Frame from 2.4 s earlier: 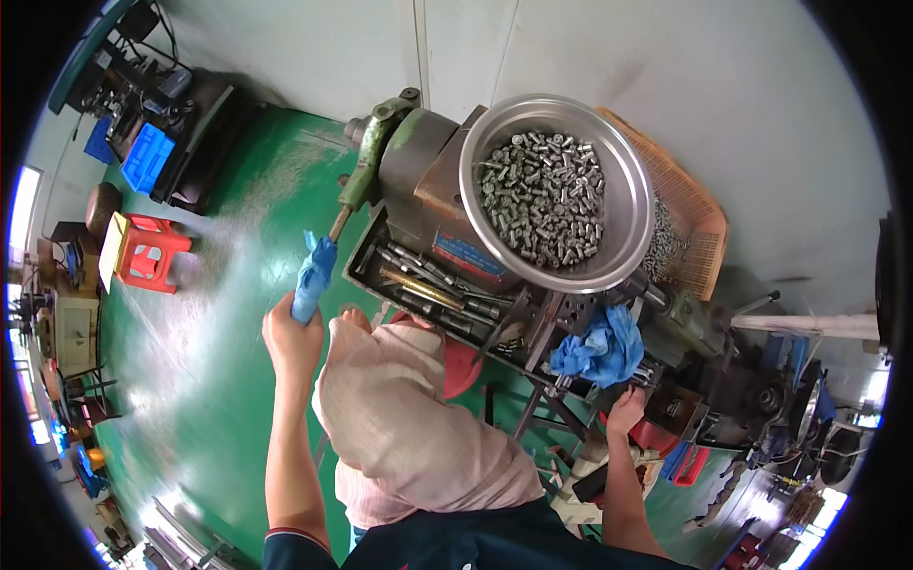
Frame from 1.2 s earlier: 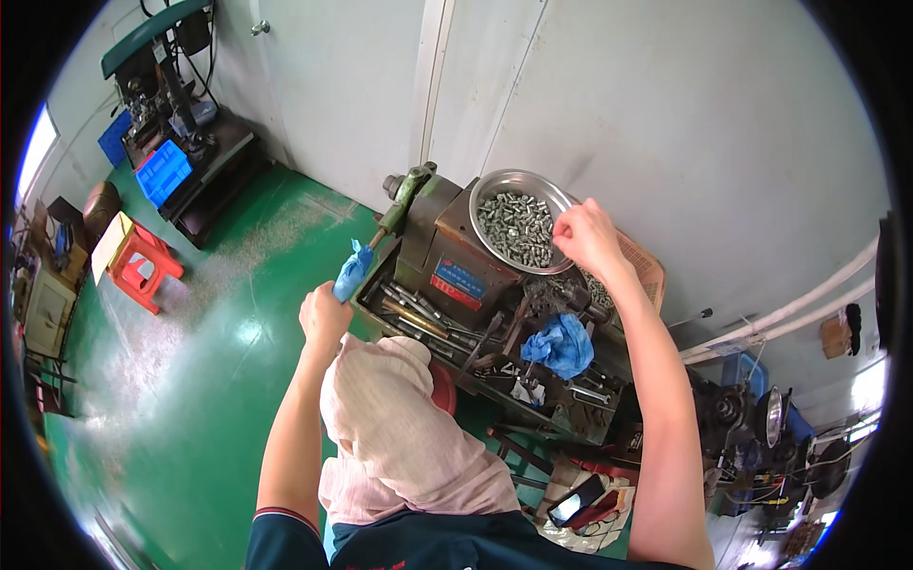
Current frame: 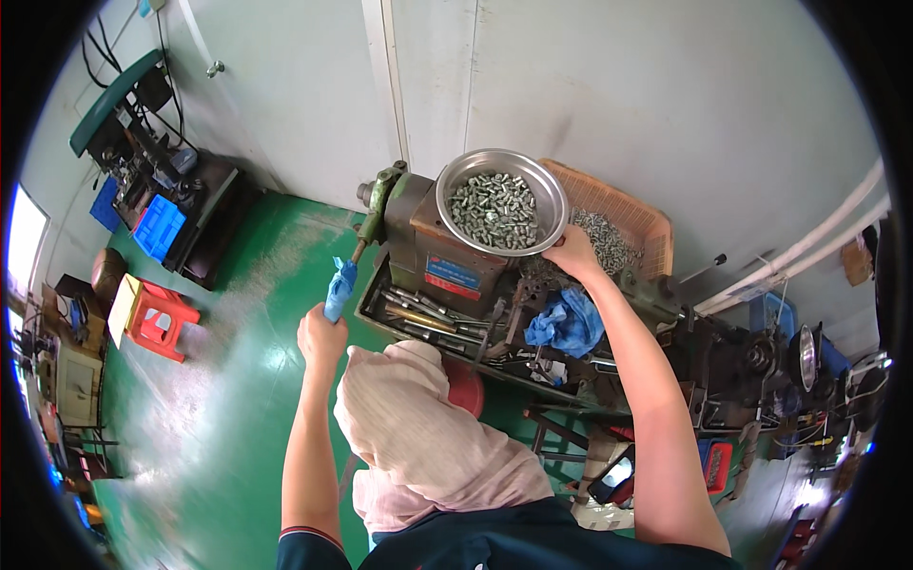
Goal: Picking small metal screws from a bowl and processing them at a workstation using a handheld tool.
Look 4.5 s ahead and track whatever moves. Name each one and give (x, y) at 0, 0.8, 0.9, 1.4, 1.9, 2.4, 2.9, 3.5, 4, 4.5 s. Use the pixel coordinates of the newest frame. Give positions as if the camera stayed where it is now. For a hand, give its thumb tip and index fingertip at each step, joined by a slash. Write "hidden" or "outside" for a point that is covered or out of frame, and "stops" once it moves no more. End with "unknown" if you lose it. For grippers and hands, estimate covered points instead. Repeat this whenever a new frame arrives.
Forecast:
lever with blue-wrapped handle: (344, 279) (327, 270) (318, 266) (317, 266) (315, 265) (317, 266) (317, 266) (315, 265) (332, 277) (345, 280)
thin metal lever with black knob: (702, 269) (702, 269) (702, 269) (693, 282) (693, 311) (693, 312) (691, 310) (704, 269) stops
left hand: (336, 316)/(332, 314) (311, 306)/(308, 299) (299, 302)/(297, 294) (297, 302)/(297, 294) (297, 300)/(296, 295) (299, 300)/(298, 293) (299, 301)/(299, 293) (295, 299)/(295, 293) (319, 314)/(316, 310) (337, 317)/(332, 313)
right hand: (545, 252)/(543, 238) (539, 251)/(541, 239) (554, 234)/(557, 227) (705, 271)/(712, 273) (706, 326)/(718, 345) (705, 326)/(716, 346) (704, 328)/(715, 348) (594, 241)/(598, 238) (539, 252)/(539, 242) (574, 192)/(580, 190)

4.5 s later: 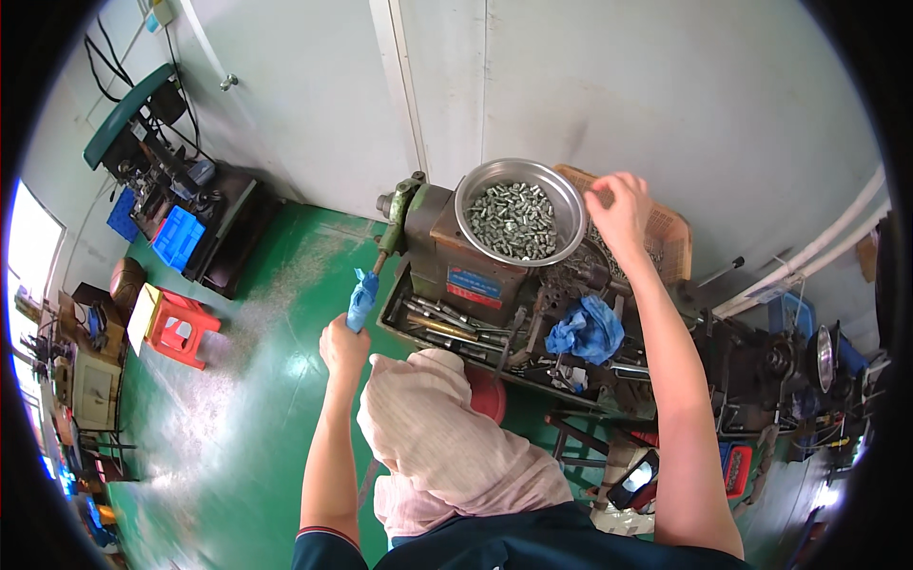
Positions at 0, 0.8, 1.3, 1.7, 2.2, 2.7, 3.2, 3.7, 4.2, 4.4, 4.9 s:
lever with blue-wrapped handle: (367, 291) (367, 291) (365, 291) (366, 290) (343, 279) stops
thin metal lever with black knob: (720, 274) (720, 274) (720, 274) (720, 274) (720, 274) (711, 282) (712, 313) (711, 314) (709, 315) (712, 308) (720, 266)
left hand: (359, 327)/(354, 323) (359, 326)/(355, 322) (359, 326)/(353, 323) (360, 327)/(354, 324) (325, 313)/(323, 309) (320, 311)/(319, 304) stops
right hand: (591, 200)/(597, 197) (564, 203)/(563, 199) (574, 249)/(573, 239) (561, 262)/(559, 252) (562, 252)/(564, 243) (717, 263)/(725, 268) (725, 328)/(737, 349) (723, 329)/(734, 351) (722, 331)/(732, 351) (726, 316)/(740, 319) (562, 249)/(561, 243)

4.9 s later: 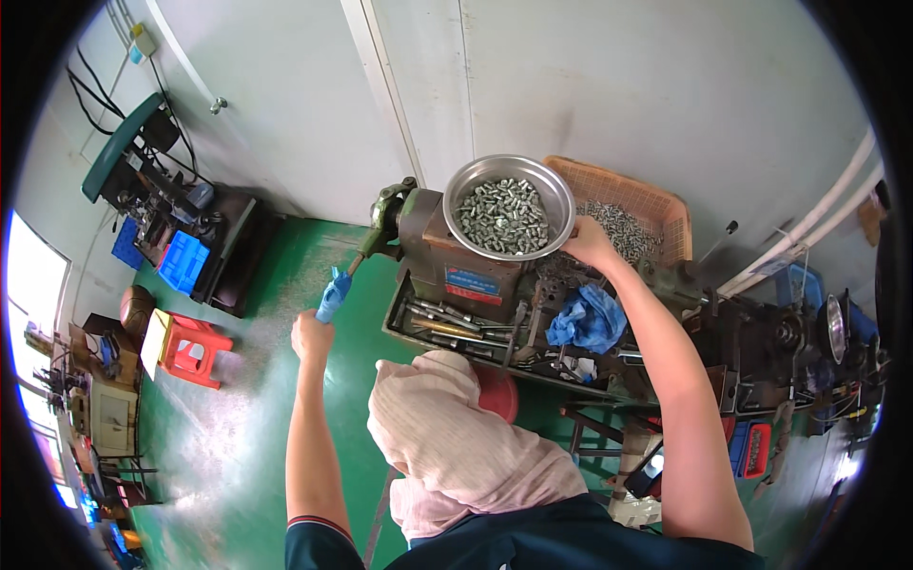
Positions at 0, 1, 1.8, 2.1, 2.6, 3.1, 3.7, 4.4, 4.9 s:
lever with blue-wrapped handle: (338, 288) (367, 300) (367, 298) (365, 298) (363, 296) (340, 286) stops
thin metal lever with black knob: (716, 244) (716, 244) (716, 244) (716, 244) (716, 244) (716, 244) (713, 290) stops
left hand: (322, 321)/(322, 317) (362, 334)/(358, 331) (364, 333)/(358, 330) (363, 334)/(358, 333) (357, 331)/(353, 328) (325, 324)/(324, 315) stops
right hand: (558, 241)/(556, 234) (525, 216)/(526, 219) (584, 221)/(587, 215) (558, 254)/(558, 249) (555, 253)/(554, 243) (653, 217)/(655, 214) (733, 305)/(747, 325) stops

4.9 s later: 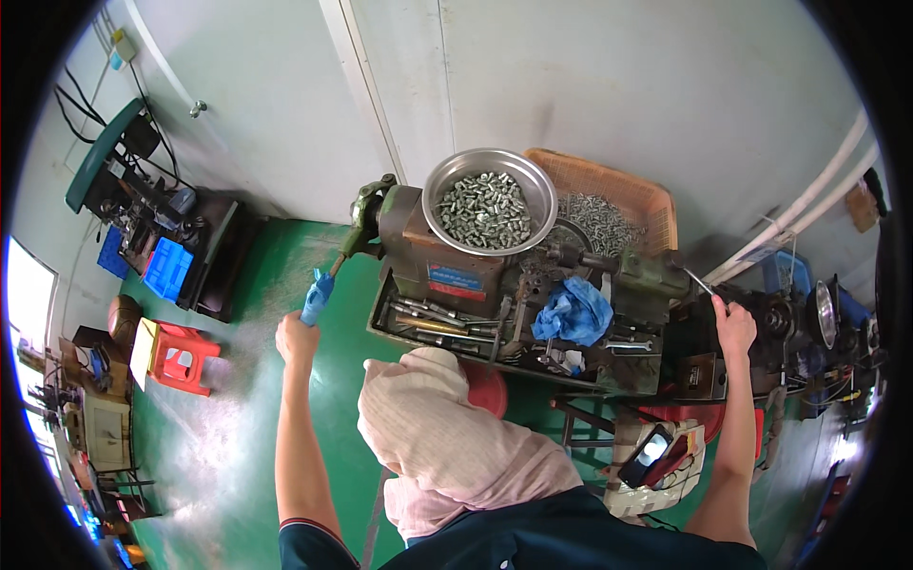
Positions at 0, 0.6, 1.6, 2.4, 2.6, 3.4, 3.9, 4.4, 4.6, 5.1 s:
lever with blue-wrapped handle: (321, 288) (320, 288) (348, 298) (349, 298) (344, 297) (329, 292) (321, 287) stops
thin metal lever with black knob: (702, 285) (704, 235) (704, 235) (704, 235) (704, 235) (704, 235) (701, 245) (706, 285) stops
left hand: (308, 324)/(307, 318) (306, 323)/(306, 318) (347, 334)/(341, 331) (349, 334)/(344, 333) unknown
right hand: (717, 297)/(729, 316) (544, 232)/(545, 223) (505, 196)/(505, 197) (571, 184)/(575, 180) (551, 239)/(550, 231) (535, 244)/(533, 233) (699, 229)/(707, 232) (719, 296)/(733, 314) stops

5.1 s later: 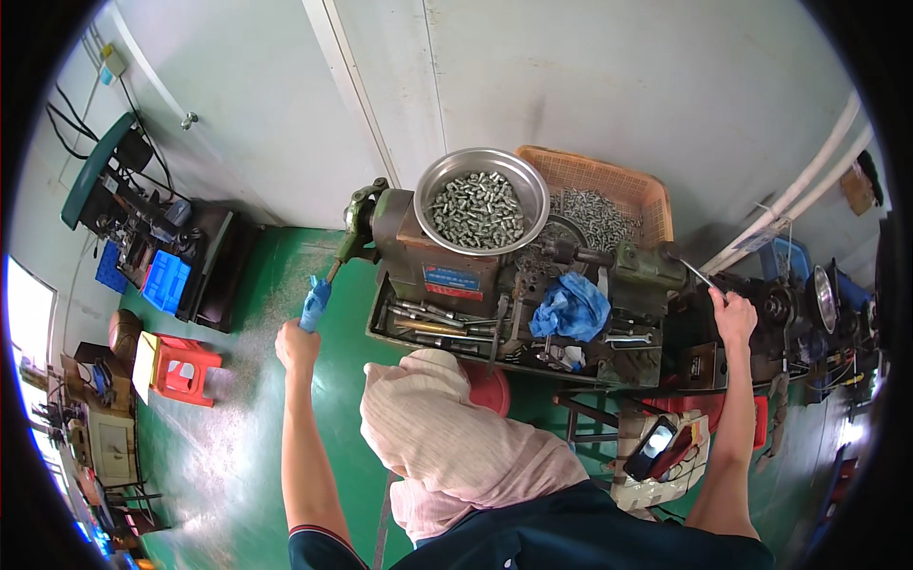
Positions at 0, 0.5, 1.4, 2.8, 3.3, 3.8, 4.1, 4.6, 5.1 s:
lever with blue-wrapped handle: (318, 294) (317, 295) (328, 303) (343, 306) stops
thin metal lever with black knob: (699, 275) (701, 275) (699, 227) stops
left hand: (307, 330)/(306, 326) (306, 332)/(305, 327) (322, 340)/(320, 340) (343, 341)/(339, 340) (343, 339)/(338, 341) (345, 339)/(339, 341) (346, 339)/(341, 342) stops
right hand: (714, 289)/(729, 306) (715, 287)/(728, 297) (532, 244)/(533, 236) (537, 176)/(538, 175) (535, 247)/(535, 239) (534, 245)/(532, 240) (536, 245)/(533, 238) (536, 246)/(535, 240) (529, 255)/(529, 238)

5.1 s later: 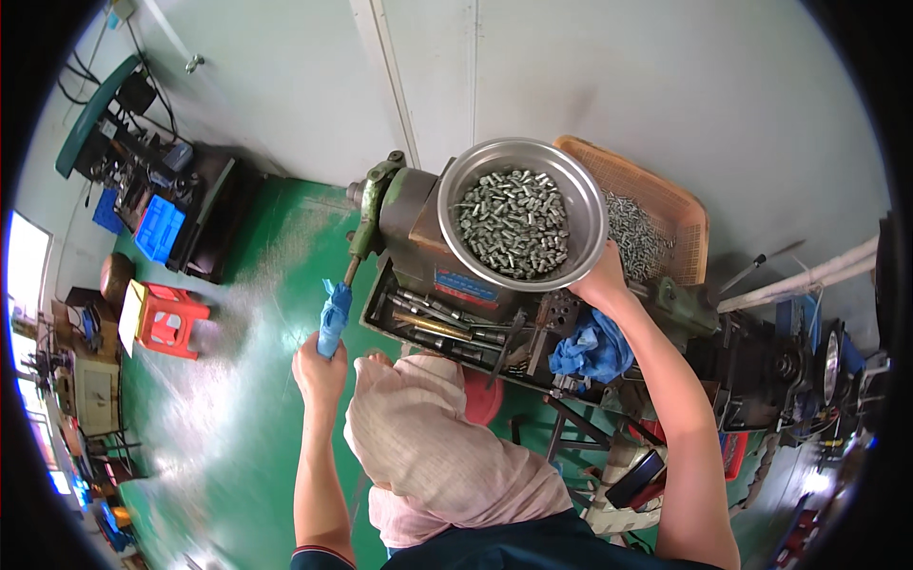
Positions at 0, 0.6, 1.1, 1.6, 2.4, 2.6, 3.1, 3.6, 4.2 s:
lever with blue-wrapped handle: (337, 305) (341, 306) (342, 304) (338, 300) (326, 287) stops
small metal screw: hidden hidden hidden (639, 329) (627, 392) (633, 392) (649, 390) (667, 388) (676, 401)
left hand: (337, 342)/(330, 347) (339, 342)/(332, 351) (340, 340)/(333, 347) (337, 337)/(332, 338) (326, 326)/(319, 327) stops
right hand: (558, 269)/(560, 248) (566, 270)/(569, 247) (557, 268)/(570, 235) (648, 337)/(652, 334) (629, 395)/(633, 394) (634, 394)/(638, 393) (636, 387)/(639, 386) (672, 393)/(669, 389) (682, 407)/(672, 403)

